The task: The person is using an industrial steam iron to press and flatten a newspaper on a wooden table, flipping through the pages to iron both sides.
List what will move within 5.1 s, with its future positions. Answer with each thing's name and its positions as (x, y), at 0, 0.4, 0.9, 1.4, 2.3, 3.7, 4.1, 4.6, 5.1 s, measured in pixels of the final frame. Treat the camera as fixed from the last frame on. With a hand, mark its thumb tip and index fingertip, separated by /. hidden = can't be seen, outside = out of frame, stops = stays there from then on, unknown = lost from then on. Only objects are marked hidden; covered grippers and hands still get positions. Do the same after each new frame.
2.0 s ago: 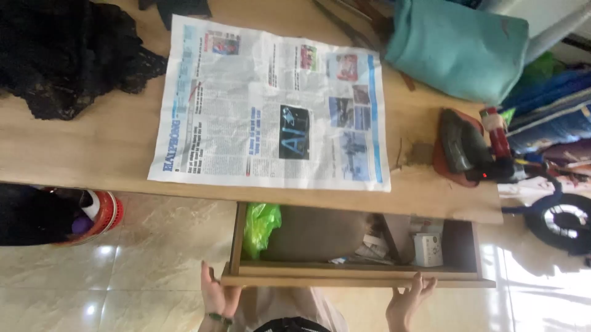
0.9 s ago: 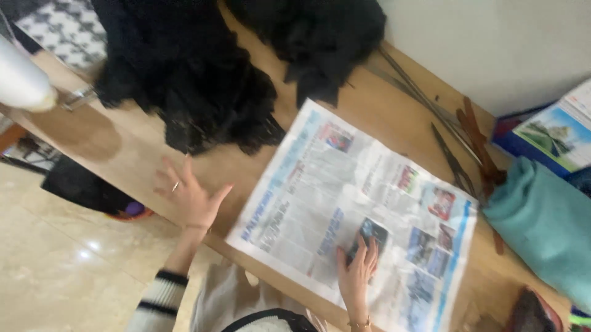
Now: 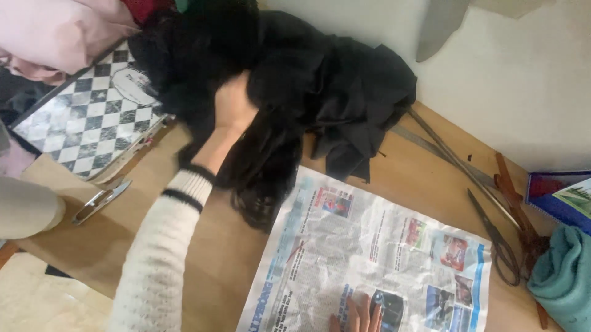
newspaper: (369, 272) (368, 275) (375, 279) (374, 282) (387, 294) stops
steam iron with red handle: outside outside outside outside outside outside (455, 331) (441, 328) outside
blue-wrapped iron hose and cord: outside outside outside outside outside outside outside (529, 320) hidden
black lace fabric: (222, 101) (295, 72) (328, 108) stops
left hand: (261, 93)/(253, 85) (327, 92)/(325, 40) (363, 283)/(377, 252) (363, 286)/(377, 257) (394, 298)/(394, 260) (358, 246)/(361, 232) outside/(410, 304) outside/(404, 322) (539, 255)/(515, 198)
right hand: (334, 311)/(348, 298) (336, 315)/(352, 300) (324, 319)/(336, 298) outside/(455, 328) outside (390, 312)/(398, 305) outside outside unknown

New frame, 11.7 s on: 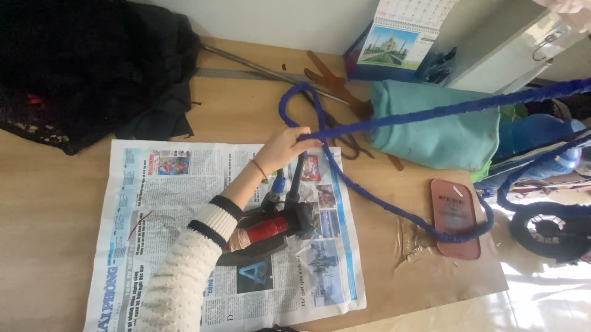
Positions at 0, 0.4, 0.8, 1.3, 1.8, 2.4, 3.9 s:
steam iron with red handle: (260, 232) (260, 232) (260, 232) (258, 226) (260, 230) (261, 237) (213, 199)
blue-wrapped iron hose and cord: (369, 129) (351, 83) (349, 139) (329, 151) stops
black lace fabric: (78, 74) (78, 74) (78, 74) (78, 74) (78, 74) (27, 67) (79, 83)
plain black cloth: (166, 106) (166, 106) (166, 106) (166, 106) (166, 106) (144, 59) (169, 80)
left hand: (322, 142)/(307, 150) (290, 121)/(292, 139) (187, 188)/(185, 179) (134, 291)/(103, 279) (104, 192)/(96, 180) (154, 115)/(156, 113) (168, 235)/(144, 210)

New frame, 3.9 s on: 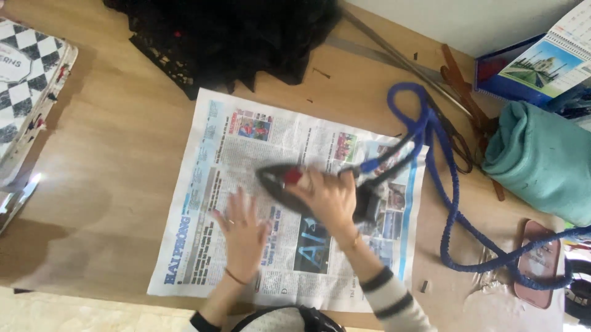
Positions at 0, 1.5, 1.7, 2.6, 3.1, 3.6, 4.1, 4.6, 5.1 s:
steam iron with red handle: (316, 192) (382, 199) (387, 176) (368, 207) (339, 154) (299, 228) (266, 175) (267, 165) (268, 162)
left hand: (273, 219)/(257, 190) (313, 199)/(308, 176) (313, 199)/(307, 175) (298, 192)/(292, 168) (263, 271)/(245, 244) (199, 282)/(160, 275) (127, 258)/(102, 251) outside outside
right hand: (286, 188)/(310, 169) (363, 191)/(382, 177) (371, 161)/(391, 151) (347, 207)/(369, 191) (313, 138)/(335, 134) (265, 246)/(281, 216) (226, 175)/(252, 156) (223, 156)/(250, 138) (228, 155)/(251, 135)

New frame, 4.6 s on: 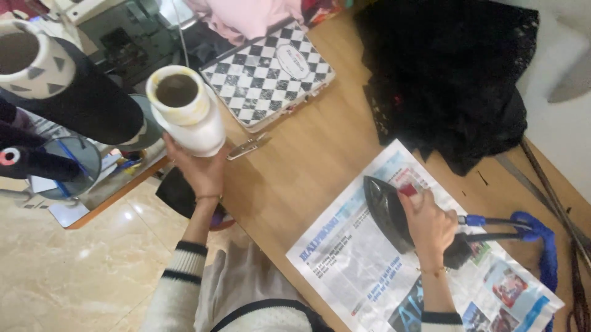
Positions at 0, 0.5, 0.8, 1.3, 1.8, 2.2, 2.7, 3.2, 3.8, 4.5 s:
steam iron with red handle: (413, 221) (414, 219) (410, 222) (386, 246) (411, 225) (411, 226) (416, 232) stops
black lace fabric: (443, 78) (443, 78) (443, 78) (443, 78) (428, 81) (432, 69) (440, 48) (432, 58) (437, 113) (437, 113)
plain black cloth: (489, 138) (489, 138) (489, 138) (489, 138) (489, 138) (489, 138) (489, 138) (464, 133) (476, 143) (476, 143)
white thread cone: (189, 113) (193, 76) (197, 90) stops
red fabric scrap: (397, 100) (397, 100) (397, 100) (397, 100) (397, 100) (397, 100) (401, 101) (406, 103) (495, 46) (192, 223)
left hand: (225, 142)/(166, 132) (225, 103)/(167, 90) (227, 124)/(177, 111) (330, 194)/(337, 183) (412, 149)/(414, 147) (395, 121)/(405, 121) (443, 65)/(455, 62) (396, 102)/(403, 97) (473, 55)/(483, 28) (188, 225)/(186, 211)
right hand: (397, 197)/(423, 196) (401, 198)/(426, 194) (392, 204)/(418, 203) (369, 229)/(394, 230) (399, 207)/(424, 203) (401, 211)/(417, 216) (410, 118)/(406, 100) (442, 90)/(453, 93) (484, 43)/(484, 43) (315, 222)/(320, 197)

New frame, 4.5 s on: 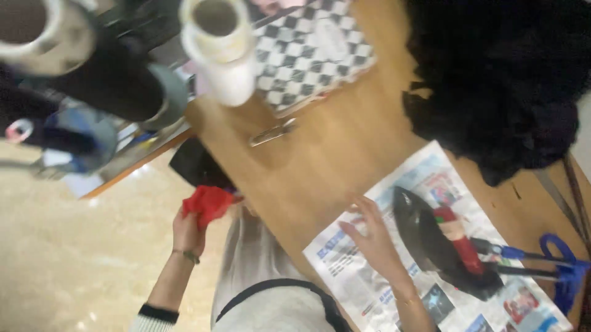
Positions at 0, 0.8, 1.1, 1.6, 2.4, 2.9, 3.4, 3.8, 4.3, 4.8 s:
steam iron with red handle: (445, 244) (442, 236) (438, 237) (452, 200) (386, 285) (438, 218) (371, 285) (400, 238) (409, 248) (433, 296)
left hand: (205, 205)/(202, 190) (206, 182)/(196, 176) (301, 193)/(306, 183) (339, 263)/(371, 240) (306, 257)/(307, 230) (309, 257)/(306, 242) (306, 247)/(304, 236) (305, 247)/(306, 236) (342, 252)/(345, 239) (383, 258)/(394, 232)
right hand: (342, 223)/(349, 196) (441, 246)/(466, 231) (429, 215)/(452, 213) (456, 166)/(474, 177) (364, 273)/(389, 271) (427, 195)/(452, 197) (346, 282)/(368, 268) (379, 226)/(401, 218) (397, 230)/(417, 223) (427, 277)/(451, 277)

